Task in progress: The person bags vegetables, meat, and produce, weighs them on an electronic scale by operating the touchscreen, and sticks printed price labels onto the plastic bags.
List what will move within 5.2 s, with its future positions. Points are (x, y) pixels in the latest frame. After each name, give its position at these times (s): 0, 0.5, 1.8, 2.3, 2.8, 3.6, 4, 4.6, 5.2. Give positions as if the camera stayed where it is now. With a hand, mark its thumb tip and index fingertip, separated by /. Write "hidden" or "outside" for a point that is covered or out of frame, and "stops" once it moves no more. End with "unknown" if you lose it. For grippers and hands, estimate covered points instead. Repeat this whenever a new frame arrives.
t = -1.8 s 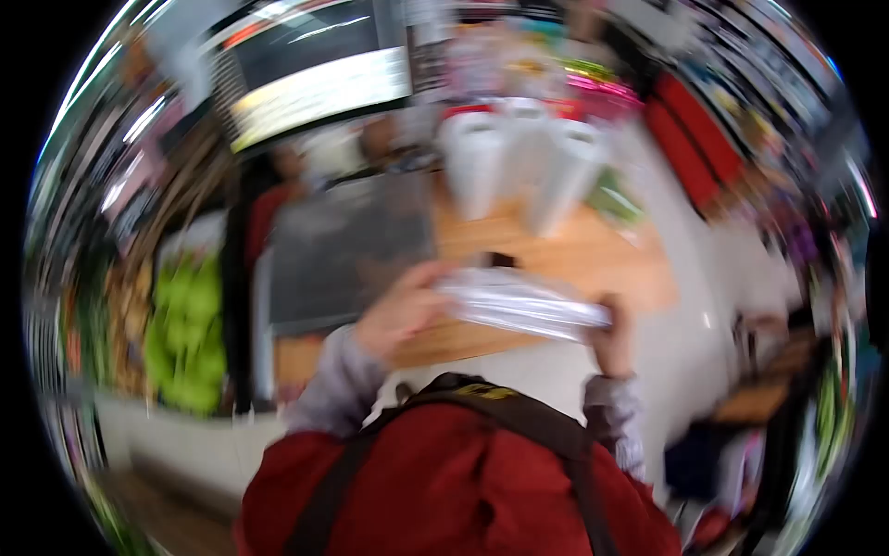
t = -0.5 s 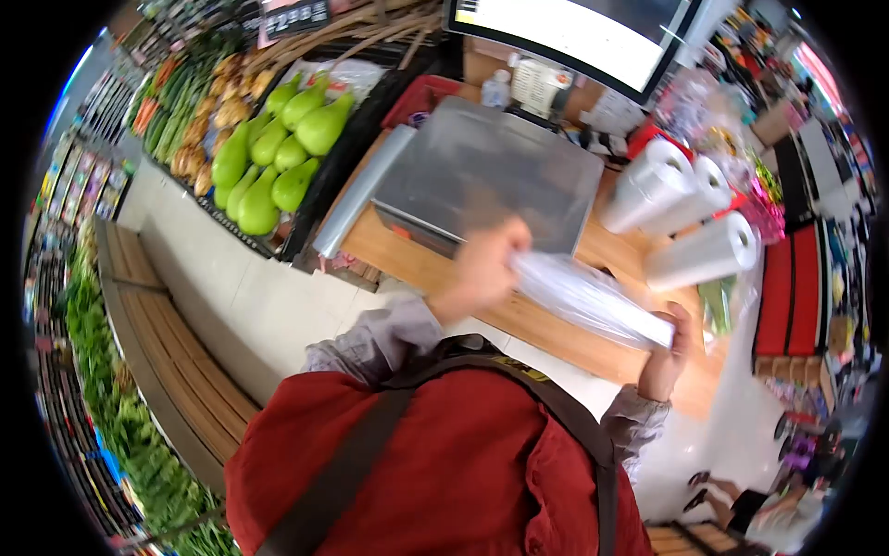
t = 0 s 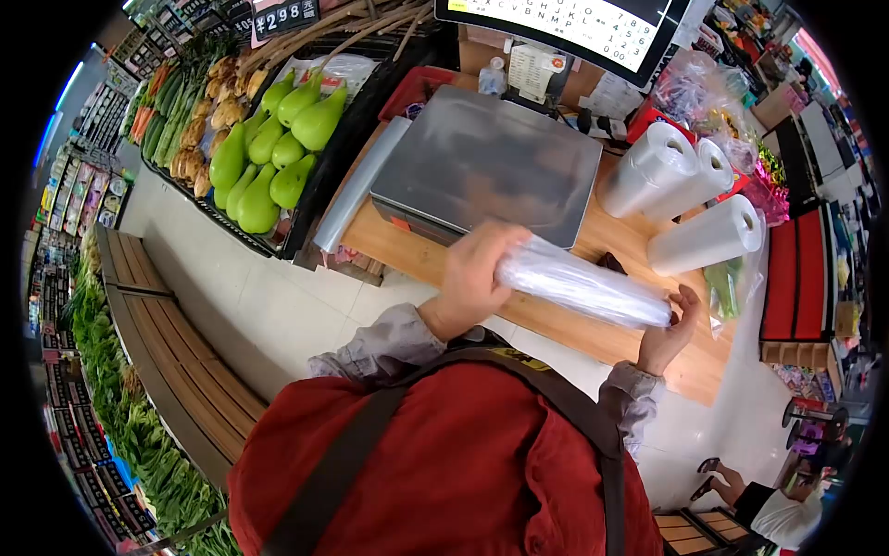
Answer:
clear empty plastic bag: (583, 285) (503, 258) (381, 114) (380, 115) (380, 115) hidden hidden hidden hidden
left hand: (507, 254)/(520, 238) (417, 207)/(419, 196) (345, 137)/(355, 141) (355, 153)/(361, 159) (364, 179)/(373, 177) (485, 143)/(476, 125) (636, 197)/(639, 175) (705, 252)/(712, 231) (741, 247)/(757, 214)
right hand: (663, 303)/(681, 287) (581, 306)/(581, 274) (445, 226)/(456, 203) (567, 245)/(566, 236) (735, 196)/(758, 199) (743, 185)/(744, 206) (753, 221)/(739, 220) (746, 239)/(740, 243) (720, 310)/(725, 315)

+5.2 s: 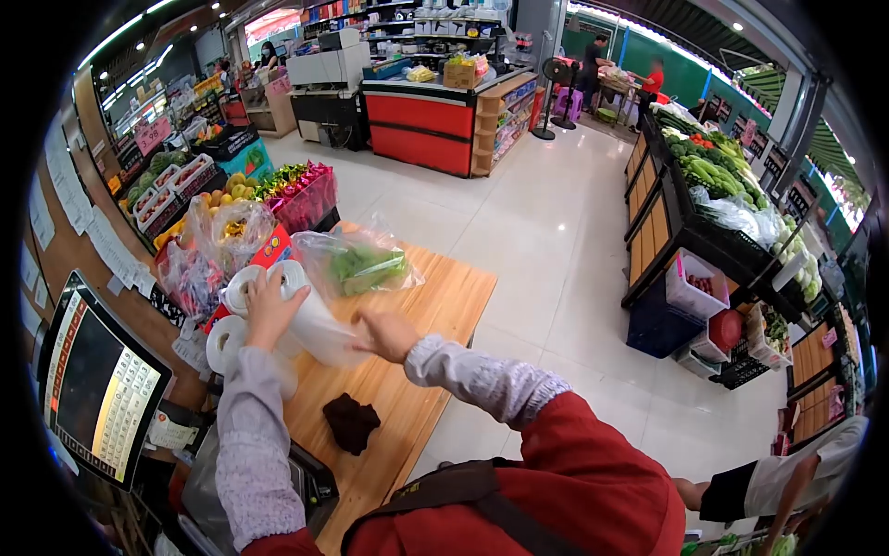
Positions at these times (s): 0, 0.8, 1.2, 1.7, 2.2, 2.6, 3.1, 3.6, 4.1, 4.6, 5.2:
clear empty plastic bag: (333, 338) (359, 392) (386, 418) (404, 435) (381, 481) (366, 504) (401, 528) (487, 544) (490, 553) outside (451, 544)
left hand: (302, 294)/(276, 265) (311, 288)/(280, 264) (312, 286)/(280, 263) (411, 458)/(407, 425) (375, 495)/(370, 483) (358, 543)/(334, 533) outside/(418, 551) outside/(485, 554) (449, 547)/(455, 549) outside/(467, 554) (384, 531)/(380, 528)
right hand: (352, 335)/(362, 322) (393, 437)/(396, 433) (435, 462)/(439, 457) (421, 441)/(428, 423) (413, 497)/(413, 502) (403, 527)/(403, 531) (431, 552)/(430, 555) outside (507, 550)/outside (492, 543)/(491, 537) outside/(513, 551)

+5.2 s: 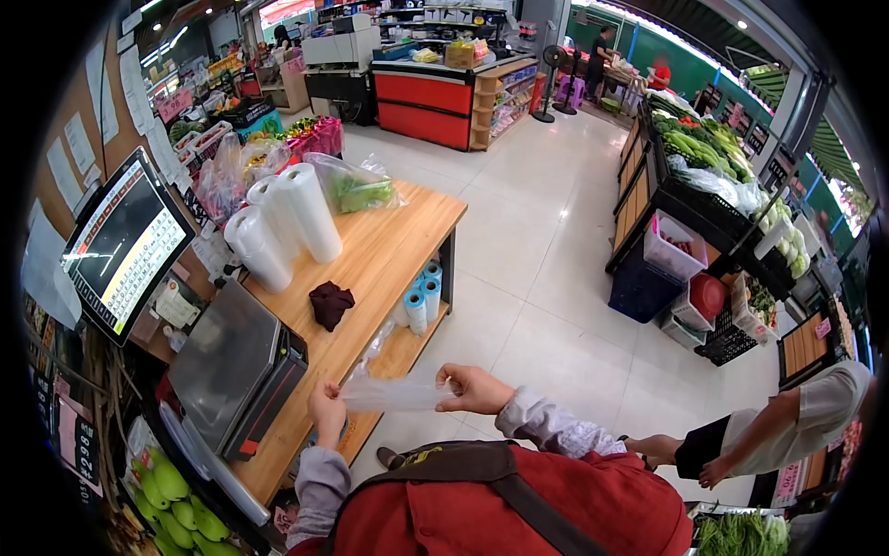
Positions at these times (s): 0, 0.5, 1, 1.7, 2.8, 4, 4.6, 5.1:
clear empty plastic bag: (393, 395) (398, 399) (399, 389) (369, 409) (351, 402) (183, 429) stops
left hand: (339, 393)/(336, 388) (346, 403)/(343, 392) (342, 397)/(340, 393) (302, 396)/(297, 387) (285, 435)/(275, 427) (183, 457)/(192, 452) (196, 463)/(206, 459) (161, 426)/(168, 422)
right hand: (436, 398)/(444, 390) (441, 378)/(436, 376) (449, 368)/(444, 354) (440, 419)/(415, 397) (401, 376)/(378, 360) (195, 427)/(192, 422) (209, 428)/(205, 425) (263, 382)/(263, 382)

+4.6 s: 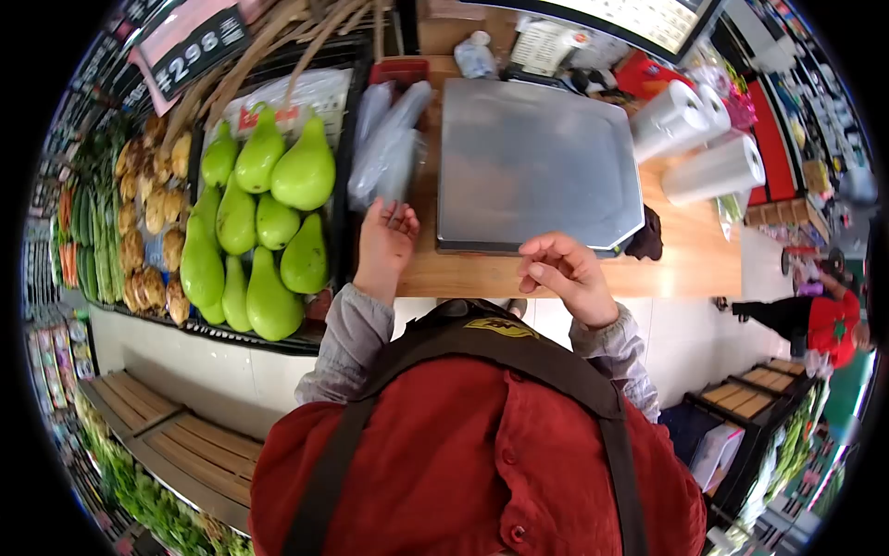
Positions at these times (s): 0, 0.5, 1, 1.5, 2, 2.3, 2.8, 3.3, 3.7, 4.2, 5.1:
bag with large cut of meat: hidden hidden hidden (789, 278) (743, 248) (698, 211) (589, 156) (582, 166) stops
left hand: (378, 198)/(393, 204) (433, 158)/(448, 164) (544, 155)/(555, 168) (501, 157)/(515, 167) (470, 177)/(478, 183) (451, 187)/(461, 189) (385, 216)/(396, 218) (401, 199)/(409, 203) (373, 238)/(383, 239) (345, 288)/(353, 288) (582, 257)/(543, 179)
right hand: (534, 269)/(526, 253) (617, 287)/(612, 282) (655, 290)/(648, 299) (776, 296)/(772, 293) (777, 233)/(769, 236) (744, 178)/(732, 173) (572, 208)/(568, 185) (657, 178)/(654, 176) (628, 61)/(624, 44) (625, 6)/outside (659, 222)/(657, 215)

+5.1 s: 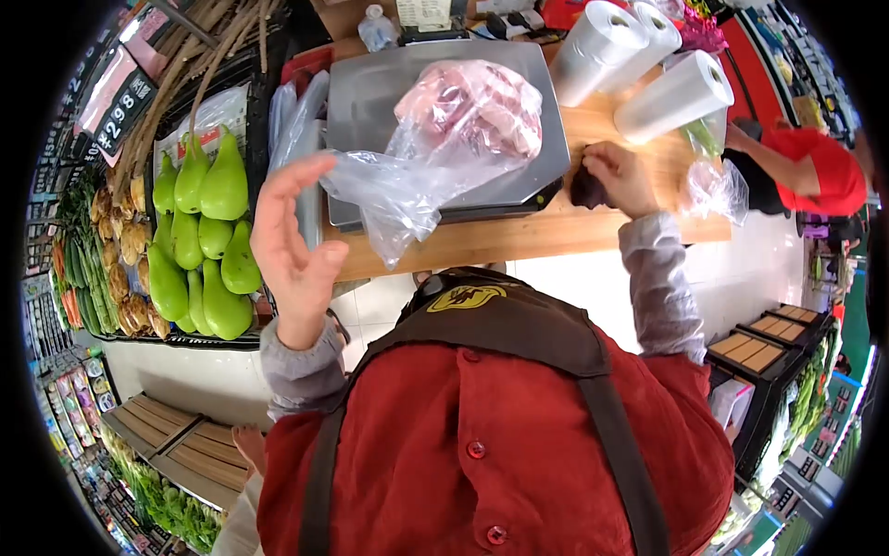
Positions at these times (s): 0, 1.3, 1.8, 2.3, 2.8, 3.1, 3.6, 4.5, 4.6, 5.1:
bag with large cut of meat: (465, 118) (458, 129) (509, 105) (667, 134) (710, 175) (684, 169) (670, 189) (661, 188) stops
bag with small portion of meat: (711, 188) (711, 188) (711, 188) (705, 181) (716, 201) (717, 210) (723, 238) (427, 120) stops
left hand: (339, 237)/(309, 160) (399, 224)/(414, 210) (433, 130)/(439, 110) (658, 85)/(653, 79) (712, 150)/(713, 141) (683, 157)/(691, 153) (640, 209)/(639, 198) (424, 245)/(435, 236) (415, 221)/(425, 214) (356, 5)/(368, 8)
right hand: (590, 163)/(588, 154) (501, 91)/(529, 91) (665, 182)/(667, 186) (715, 183)/(716, 186) (744, 214)/(736, 212) (748, 225)/(735, 222) (767, 195)/(758, 198) (504, 86)/(502, 84) (518, 89)/(513, 83) (601, 135)/(593, 130)

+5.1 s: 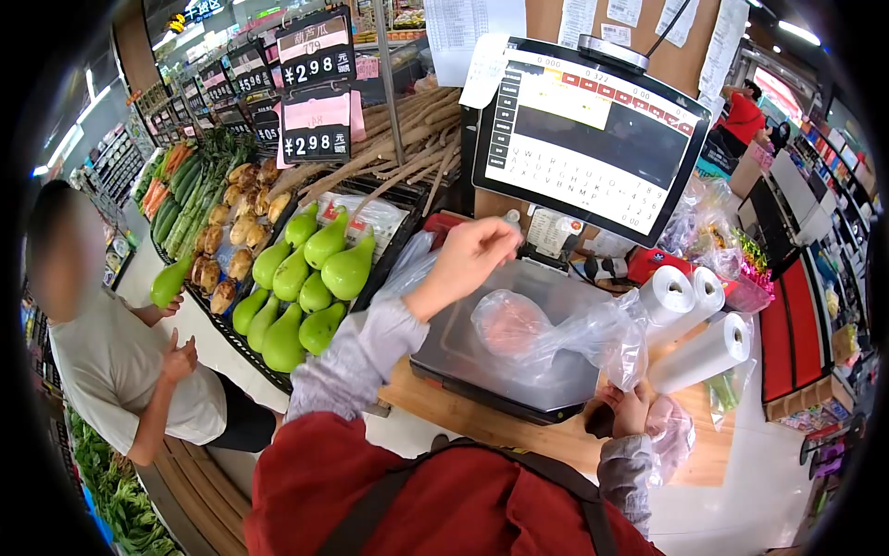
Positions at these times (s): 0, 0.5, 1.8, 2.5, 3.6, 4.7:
bag with small portion of meat: (514, 327) (514, 327) (514, 327) (514, 327) (515, 321) (541, 326)
white printed price label: hidden hidden hidden hidden (480, 362) (534, 323)
left hand: (512, 239)/(517, 243) (574, 197)/(572, 195) (439, 365)/(442, 369) (471, 334)/(463, 307) (504, 281)/(500, 287) (529, 341)/(519, 289)
right hand: (624, 378)/(620, 373) (614, 405)/(614, 407) (641, 200)/(646, 180) (647, 355)/(647, 348) (488, 362)/(494, 366) (550, 335)/(594, 337)

